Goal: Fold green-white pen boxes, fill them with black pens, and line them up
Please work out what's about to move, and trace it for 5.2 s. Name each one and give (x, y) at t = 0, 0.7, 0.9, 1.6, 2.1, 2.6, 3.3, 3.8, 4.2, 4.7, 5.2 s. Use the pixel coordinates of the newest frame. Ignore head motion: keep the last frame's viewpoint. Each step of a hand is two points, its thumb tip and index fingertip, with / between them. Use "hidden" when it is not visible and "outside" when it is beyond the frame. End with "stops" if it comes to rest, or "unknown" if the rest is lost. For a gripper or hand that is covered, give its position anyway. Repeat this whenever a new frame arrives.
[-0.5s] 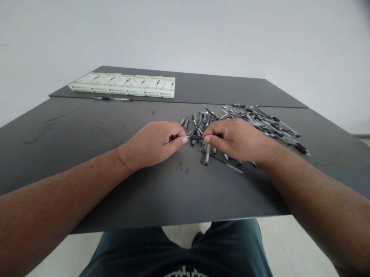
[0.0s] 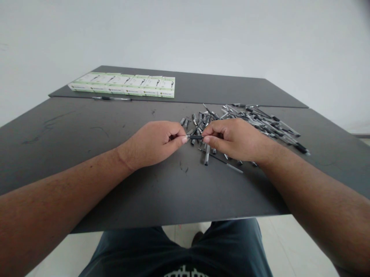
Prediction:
left hand: (184, 139)/(180, 144) (184, 139)/(180, 144) (184, 139)/(180, 144) (185, 140)/(180, 146) (184, 140)/(179, 146) (185, 140)/(179, 146) (185, 140)/(179, 146) (185, 140)/(179, 146) (185, 141)/(183, 142) (185, 142)/(184, 143) (175, 143)/(184, 138)

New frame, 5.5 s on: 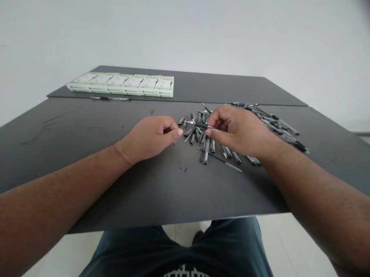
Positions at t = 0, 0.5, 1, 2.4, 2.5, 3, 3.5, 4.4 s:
black gel pen: (206, 126) (211, 112) (210, 114) (205, 128) (205, 128) (203, 133) stops
pen cap with black clip: hidden hidden (175, 136) (179, 130) (179, 130) (185, 135) stops
left hand: (180, 133)/(175, 138) (178, 135)/(187, 131) (179, 138)/(184, 137) (175, 134)/(175, 131) (175, 134)/(175, 131) (179, 138)/(180, 135) (180, 139)/(181, 137) (180, 138)/(187, 135)
right hand: (207, 133)/(209, 130) (211, 120)/(215, 118) (211, 121)/(214, 119) (209, 132)/(210, 132) (209, 133)/(210, 133) (207, 137)/(207, 136) stops

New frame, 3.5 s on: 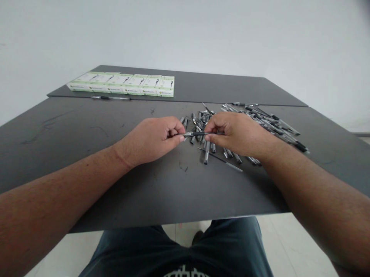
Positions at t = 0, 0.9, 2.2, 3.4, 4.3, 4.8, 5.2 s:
left hand: (180, 139)/(181, 136) (180, 138)/(187, 134) (180, 135)/(180, 142) (179, 135)/(180, 142) (182, 136)/(181, 138) (181, 137)/(180, 139) (184, 139)/(191, 133)
right hand: (207, 137)/(207, 137) (207, 137)/(207, 137) (209, 135)/(207, 136) (208, 136)/(207, 138) (206, 136)/(205, 137) (205, 137)/(204, 138) (203, 137)/(200, 139)

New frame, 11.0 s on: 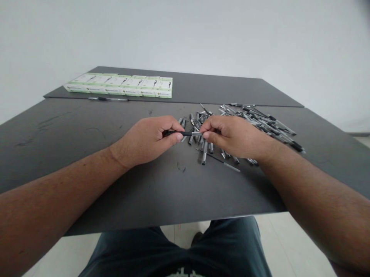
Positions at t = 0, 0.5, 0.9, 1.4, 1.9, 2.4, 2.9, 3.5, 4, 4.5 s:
black gel pen: (192, 134) (157, 121) (106, 106) (108, 100) stops
pen cap with black clip: (171, 132) (142, 116) (95, 106) (94, 104) (93, 102) stops
left hand: (179, 136)/(181, 134) (148, 121)/(150, 122) (104, 112)/(103, 110) (107, 112)/(102, 106) (110, 112)/(108, 106) (147, 121)/(147, 116) (184, 125)/(184, 124) (180, 128)/(181, 126) (184, 131)/(187, 128) (188, 134)/(192, 133)
right hand: (204, 136)/(199, 136) (205, 130)/(202, 127) (204, 133)/(200, 130) (204, 134)/(199, 131) (205, 133)/(200, 129) (215, 118)/(209, 115) (220, 117)/(214, 116) (214, 148)/(200, 148) stops

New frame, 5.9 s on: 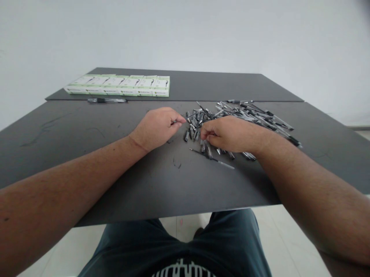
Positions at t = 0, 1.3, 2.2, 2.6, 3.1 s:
clear pen barrel with black grip: (204, 143) (202, 122) stops
black ink refill: (177, 125) (178, 94) (169, 101) (165, 97) (165, 97)
left hand: (178, 122)/(184, 123) (175, 101)/(176, 109) (169, 100)/(172, 100) (168, 97)/(168, 99) (169, 97)/(170, 98)
right hand: (211, 138)/(202, 141) (207, 126)/(202, 126) stops

